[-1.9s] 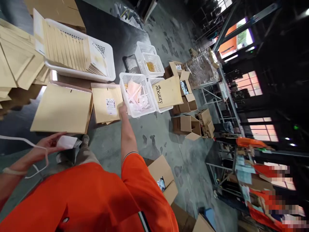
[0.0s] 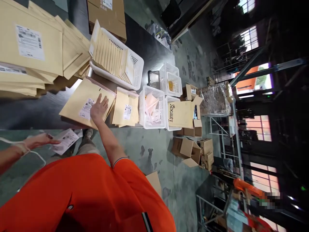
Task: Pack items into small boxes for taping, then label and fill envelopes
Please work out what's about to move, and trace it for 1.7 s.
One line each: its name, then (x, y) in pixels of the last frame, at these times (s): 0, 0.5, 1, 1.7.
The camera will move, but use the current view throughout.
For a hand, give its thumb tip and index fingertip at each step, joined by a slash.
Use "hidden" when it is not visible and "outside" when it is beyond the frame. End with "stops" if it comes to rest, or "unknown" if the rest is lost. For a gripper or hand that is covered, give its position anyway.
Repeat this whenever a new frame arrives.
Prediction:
strip of white shipping labels: (66, 140) (70, 134) (74, 127) (64, 134)
tan padded envelope: (88, 103) (88, 104) (119, 104) (125, 111)
right hand: (93, 105)/(97, 96) (100, 113)/(105, 108) (134, 114)/(134, 110) (67, 135)/(71, 128)

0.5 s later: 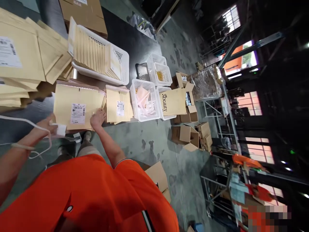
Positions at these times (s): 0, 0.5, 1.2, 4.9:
strip of white shipping labels: (64, 139) (67, 132) (59, 140) (52, 144)
tan padded envelope: (79, 107) (111, 102) (116, 108) hidden
right hand: (92, 114)/(97, 109) (127, 110)/(127, 106) (62, 141)/(64, 133) (56, 143)/(57, 139)

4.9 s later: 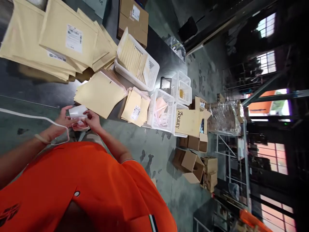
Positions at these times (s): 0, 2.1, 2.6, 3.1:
strip of white shipping labels: (78, 117) (87, 114) (92, 115) (82, 117)
tan padded envelope: (100, 94) (122, 98) (135, 108) (135, 108)
left hand: (81, 115)/(74, 108) (92, 110)/(91, 107) (94, 115)/(92, 108) (86, 115)/(82, 109)
right hand: (80, 118)/(82, 114) (128, 109)/(130, 106) (110, 118)/(110, 112) (83, 114)/(86, 112)

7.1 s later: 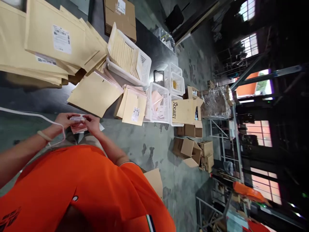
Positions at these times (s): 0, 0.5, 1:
strip of white shipping labels: (78, 124) (84, 115) hidden
right hand: (81, 120)/(80, 118) (100, 97)/(100, 97) (88, 98)/(91, 90)

